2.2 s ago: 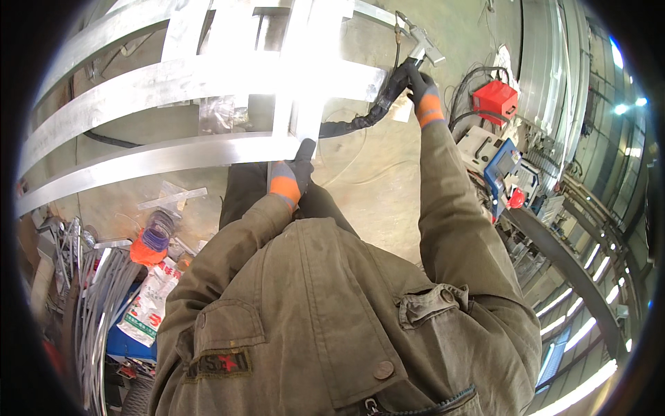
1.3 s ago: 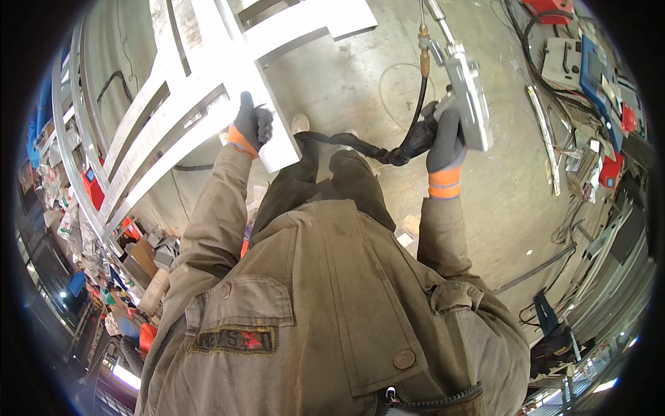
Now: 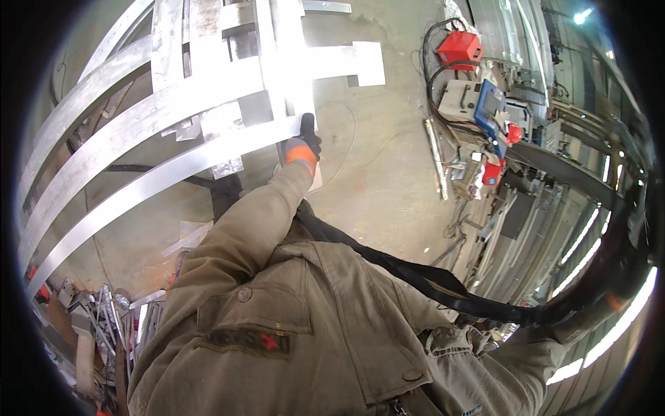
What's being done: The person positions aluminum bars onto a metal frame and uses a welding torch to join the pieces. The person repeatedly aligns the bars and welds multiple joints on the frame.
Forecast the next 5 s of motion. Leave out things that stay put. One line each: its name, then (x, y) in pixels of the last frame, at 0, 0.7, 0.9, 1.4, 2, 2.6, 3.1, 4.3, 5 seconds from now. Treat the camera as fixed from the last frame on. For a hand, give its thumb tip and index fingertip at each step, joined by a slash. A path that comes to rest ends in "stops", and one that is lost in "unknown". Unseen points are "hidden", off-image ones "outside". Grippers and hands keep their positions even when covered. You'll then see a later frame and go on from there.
silver welding torch with black sleeved cable: hidden (294, 39) (288, 49) (285, 55) (276, 58) (272, 58) (278, 57) (282, 56) (306, 10)
left hand: (287, 131)/(306, 137) (337, 142)/(339, 148) (338, 141)/(338, 149) (341, 134)/(337, 149) (341, 140)/(340, 151) (346, 134)/(351, 157) (338, 125)/(343, 157) (336, 132)/(334, 151) (338, 140)/(340, 158)
right hand: (621, 208)/(612, 186) (313, 61)/(317, 59) (310, 67)/(315, 63) (307, 71)/(315, 74) (289, 78)/(306, 74) (283, 79)/(305, 75) (297, 76)/(308, 75) (298, 76)/(306, 74) (327, 21)/(338, 31)

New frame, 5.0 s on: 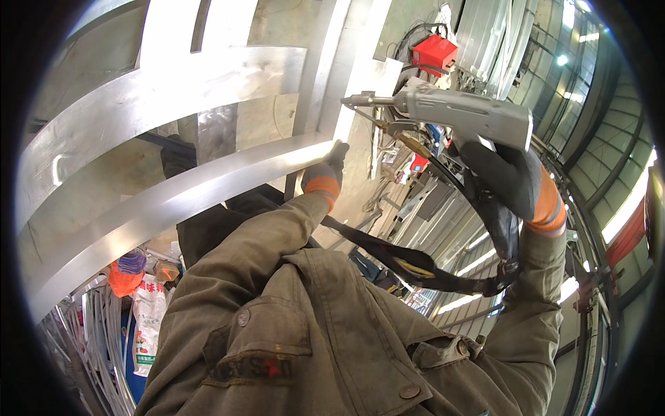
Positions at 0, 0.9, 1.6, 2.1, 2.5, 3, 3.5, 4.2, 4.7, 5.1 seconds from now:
silver welding torch with black sleeved cable: (457, 112) (464, 245) (575, 402) hidden hidden hidden hidden hidden hidden hidden
left hand: (338, 153)/(330, 166) (357, 250)/(347, 244) (107, 285)/(108, 281) unknown
right hand: (471, 152)/(458, 142) (455, 265)/(433, 245) (562, 382)/(559, 405) unknown

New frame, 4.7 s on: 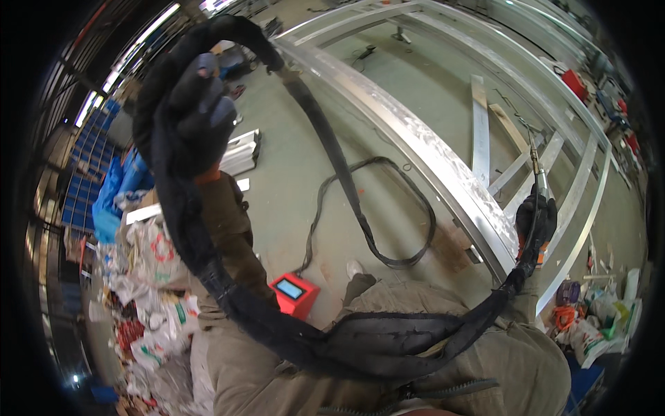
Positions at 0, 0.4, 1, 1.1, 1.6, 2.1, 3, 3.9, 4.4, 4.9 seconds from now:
silver welding torch with black sleeved cable: (540, 182) (498, 137) (395, 50) (374, 38) (310, 21) (291, 17) (289, 24) (265, 15) (259, 20) (254, 22)
left hand: (155, 69)/(208, 39) (185, 19)/(189, 4) (186, 21)/(186, 19) (180, 25)/(181, 22) (166, 34)/(168, 29) (165, 38)/(165, 36) (255, 16)/(257, 16) (253, 8)/(255, 8) stops
right hand: (550, 199)/(539, 187) (511, 157)/(498, 149) (404, 55)/(395, 54) (381, 43)/(373, 44) (314, 22)/(309, 25) (294, 17)/(289, 20) (288, 26)/(288, 26) (265, 15)/(265, 15) (259, 19)/(258, 19) (255, 22)/(255, 22)

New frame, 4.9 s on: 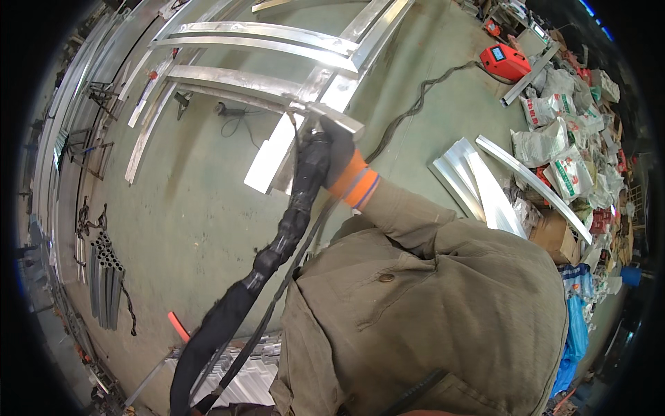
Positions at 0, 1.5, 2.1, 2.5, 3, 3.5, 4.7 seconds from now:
silver welding torch with black sleeved cable: (324, 114) (414, 23) (378, 30) (368, 24) (371, 26) (371, 26) (375, 21)
large rectangular aluminum frame: (296, 16) (296, 16) (296, 16) outside outside outside (335, 4)
left hand: (170, 373)/(167, 372) (339, 113)/(326, 118) (356, 125)/(345, 136) (331, 91)/(310, 108) (321, 79)/(301, 90) (325, 83)/(305, 93) (324, 83)/(322, 93)
right hand: (323, 117)/(313, 128) (417, 34)/(412, 37) (380, 37)/(377, 41) (368, 30)/(371, 38) (372, 33)/(374, 38) stops

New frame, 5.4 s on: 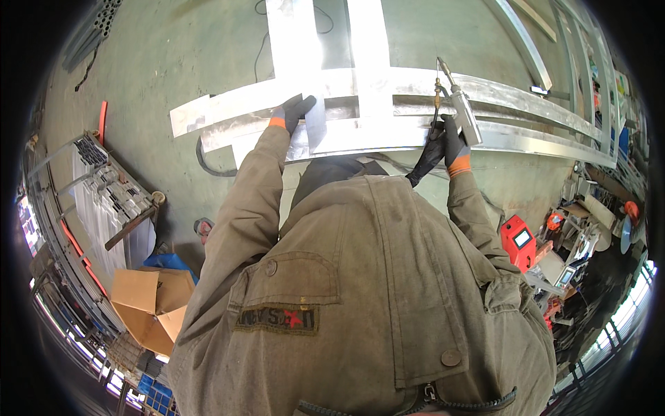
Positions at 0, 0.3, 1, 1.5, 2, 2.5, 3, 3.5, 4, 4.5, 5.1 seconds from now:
left hand: (313, 98)/(310, 98) (315, 96)/(310, 96) (322, 93)/(312, 94) (317, 93)/(306, 92) (319, 97)/(307, 92) (322, 96)/(310, 92) (316, 85)/(313, 89) (319, 83)/(309, 82) stops
right hand: (446, 121)/(438, 119) (445, 121)/(440, 120) (445, 122)/(442, 118) (446, 128)/(442, 116) (447, 129)/(443, 115) (446, 124)/(441, 116) (450, 112)/(443, 112) (449, 109)/(446, 107) stops

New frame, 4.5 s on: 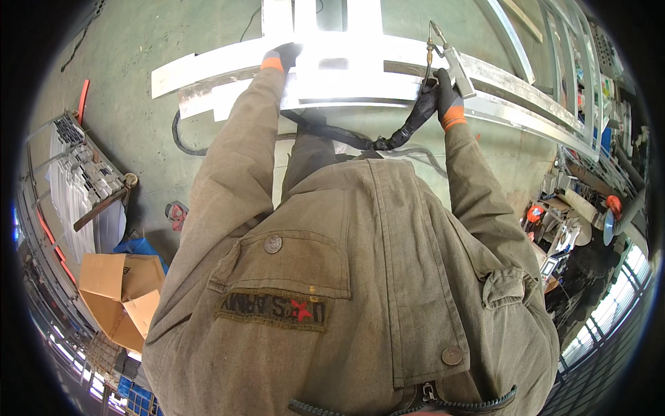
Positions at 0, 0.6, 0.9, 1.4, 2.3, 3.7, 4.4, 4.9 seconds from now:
silver welding torch with black sleeved cable: (457, 71) (456, 71) (456, 71) (451, 64) (459, 76) (414, 61) stops
large rectangular aluminum frame: (439, 19) (441, 17) (442, 14) (442, 33) (445, 32) (453, 15) (443, 39) (447, 39)
left hand: (309, 44)/(295, 46) (307, 44)/(297, 46) (308, 63)/(284, 59) (297, 81)/(296, 80) (301, 86)/(295, 76) (290, 59)/(278, 50) (310, 63)/(294, 53) (310, 68)/(294, 53)
right hand: (439, 72)/(436, 73) (438, 72)/(438, 73) (439, 70)/(437, 71) (435, 66)/(435, 66) (439, 76)/(434, 78) (393, 74)/(394, 67) stops

